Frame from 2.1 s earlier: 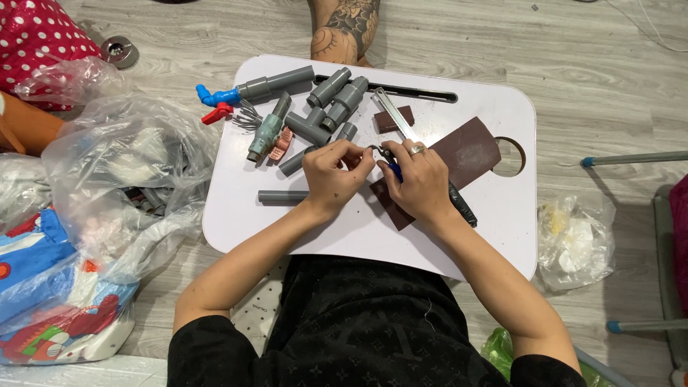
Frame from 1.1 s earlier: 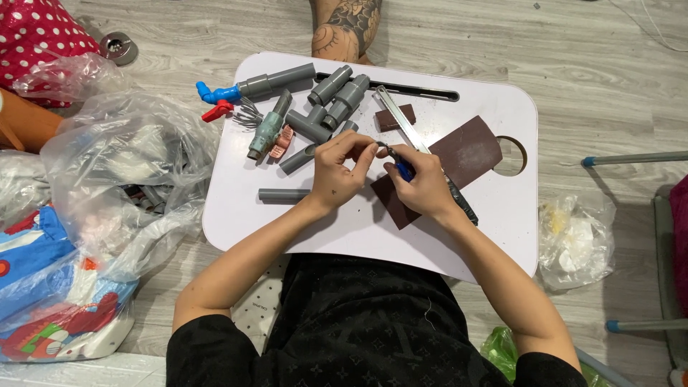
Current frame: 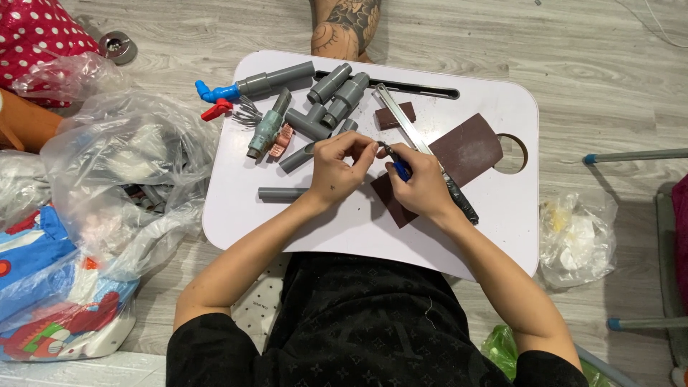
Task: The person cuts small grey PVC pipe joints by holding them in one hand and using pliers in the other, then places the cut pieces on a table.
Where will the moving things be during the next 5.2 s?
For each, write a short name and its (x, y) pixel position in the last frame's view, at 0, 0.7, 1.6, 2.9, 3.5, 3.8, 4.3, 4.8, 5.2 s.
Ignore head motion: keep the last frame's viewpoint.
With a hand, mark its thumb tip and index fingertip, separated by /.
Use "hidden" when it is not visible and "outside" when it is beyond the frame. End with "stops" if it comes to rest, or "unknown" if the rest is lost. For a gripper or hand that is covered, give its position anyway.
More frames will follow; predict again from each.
right hand: (387, 166)/(380, 156) (388, 168)/(384, 161) (390, 162)/(391, 150) (389, 163)/(391, 153) (391, 166)/(388, 155) (388, 172)/(381, 161) (379, 180)/(383, 173) (393, 177)/(387, 173) (393, 171)/(386, 161)

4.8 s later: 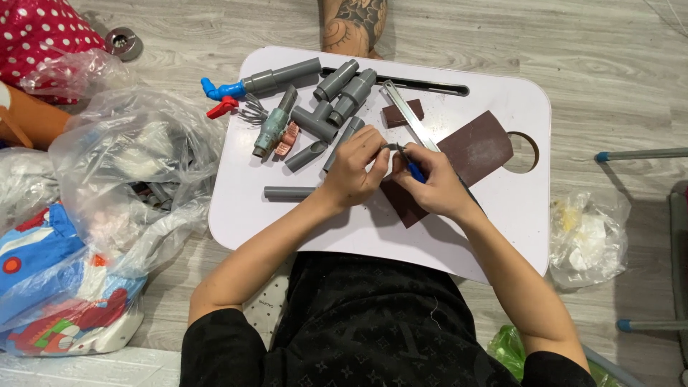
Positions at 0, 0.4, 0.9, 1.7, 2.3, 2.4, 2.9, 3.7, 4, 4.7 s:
left hand: (390, 145)/(381, 161) (387, 142)/(380, 159) (391, 143)/(389, 158) (382, 134)/(384, 157) (389, 139)/(382, 157) (390, 138)/(382, 157) (387, 137)/(384, 158) (388, 136)/(388, 159) (386, 136)/(384, 163) (383, 136)/(387, 145)
right hand: (398, 176)/(392, 171) (398, 169)/(391, 159) (401, 168)/(395, 161) (394, 166)/(391, 158) (400, 163)/(397, 157) (400, 163)/(396, 159) (398, 166)/(394, 161) (390, 177)/(389, 165) (388, 181)/(386, 169) (392, 170)/(390, 164)

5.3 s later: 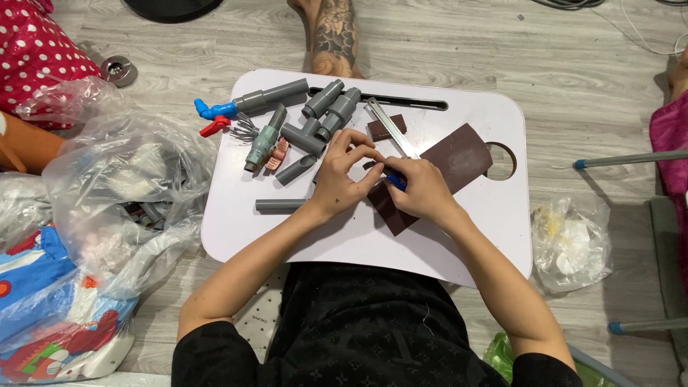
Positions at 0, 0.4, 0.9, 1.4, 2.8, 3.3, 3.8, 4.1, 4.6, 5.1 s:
small grey PVC piece: (382, 163) (366, 140) (378, 145) (384, 152) (383, 155) (384, 154) (384, 155) stops
left hand: (382, 163)/(383, 162) (366, 141)/(366, 138) (372, 147)/(371, 141) (379, 154)/(378, 145) (378, 155)/(377, 147) (377, 153)/(377, 148) (379, 155)/(379, 149) (377, 152)/(379, 156) (382, 156)/(381, 154) (383, 158)/(380, 158)
right hand: (393, 182)/(385, 175) (395, 179)/(384, 162) (390, 173)/(388, 152) (384, 171)/(382, 164) (376, 177)/(381, 174) (376, 175)/(381, 176) (386, 180)/(381, 177) (387, 182)/(381, 172) (380, 178)/(392, 189) (380, 182)/(393, 195)

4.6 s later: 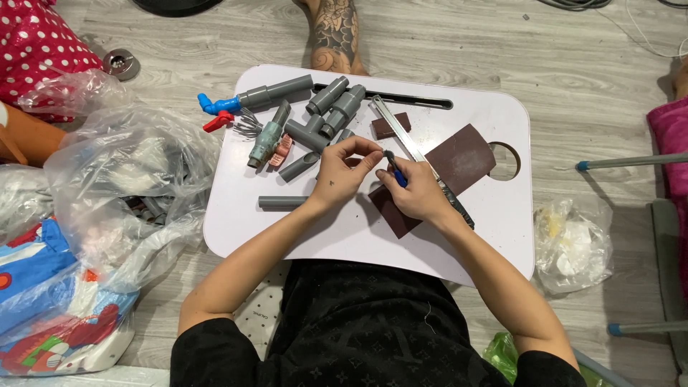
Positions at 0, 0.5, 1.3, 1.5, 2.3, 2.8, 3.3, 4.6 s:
small grey PVC piece: (387, 154) (388, 158) (389, 151) (389, 153) (390, 156) (391, 155) (379, 142) (378, 145)
left hand: (384, 153)/(382, 152) (384, 156)/(382, 156) (383, 153)/(381, 153) (385, 155)/(382, 154) (384, 154)/(385, 158) (387, 153)/(384, 157) (372, 140)/(370, 148) (373, 142)/(367, 155)
right hand: (381, 176)/(393, 187) (381, 180)/(394, 193) (391, 175)/(394, 176) (391, 175)/(393, 174) (396, 182)/(399, 186) (388, 186)/(401, 188) (379, 176)/(391, 181) (380, 169)/(384, 152)

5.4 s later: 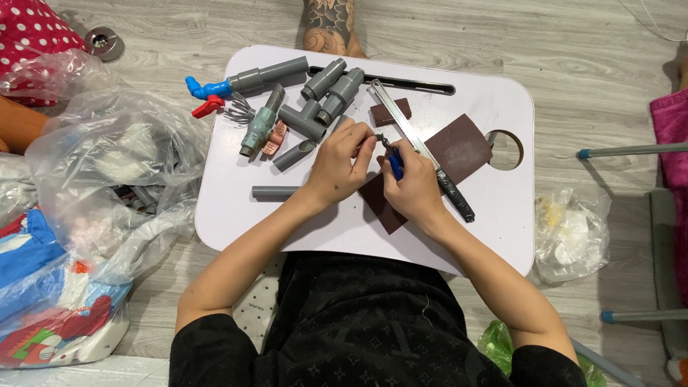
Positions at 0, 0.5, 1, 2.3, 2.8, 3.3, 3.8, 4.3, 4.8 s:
right hand: (384, 162)/(387, 152) (382, 169)/(373, 170) (379, 178)/(376, 184) (380, 169)/(372, 156) (380, 165)/(374, 154) (381, 166)/(376, 153) (388, 166)/(378, 156) (384, 170)/(378, 170) (384, 177)/(381, 181)

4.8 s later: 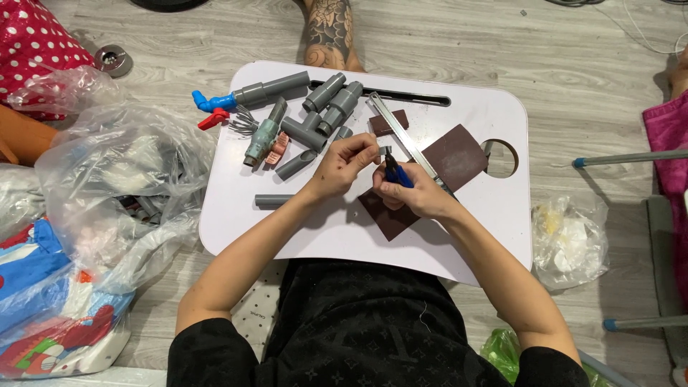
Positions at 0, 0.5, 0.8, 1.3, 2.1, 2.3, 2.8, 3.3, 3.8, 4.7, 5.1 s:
small grey PVC piece: (384, 151) (380, 146) (377, 142) (373, 140) (375, 144) stops
left hand: (380, 144)/(379, 165) (373, 143)/(377, 159) (369, 140)/(375, 156) (365, 141)/(369, 155) (367, 143)/(369, 159) (370, 144)/(371, 161) (373, 146)/(372, 162) (372, 146)/(371, 161) stops
right hand: (381, 185)/(378, 188) (377, 172)/(372, 173) (381, 166)/(376, 156) (378, 171)/(376, 155) (376, 175)/(372, 160) (376, 175)/(372, 162) (377, 172)/(373, 164) stops

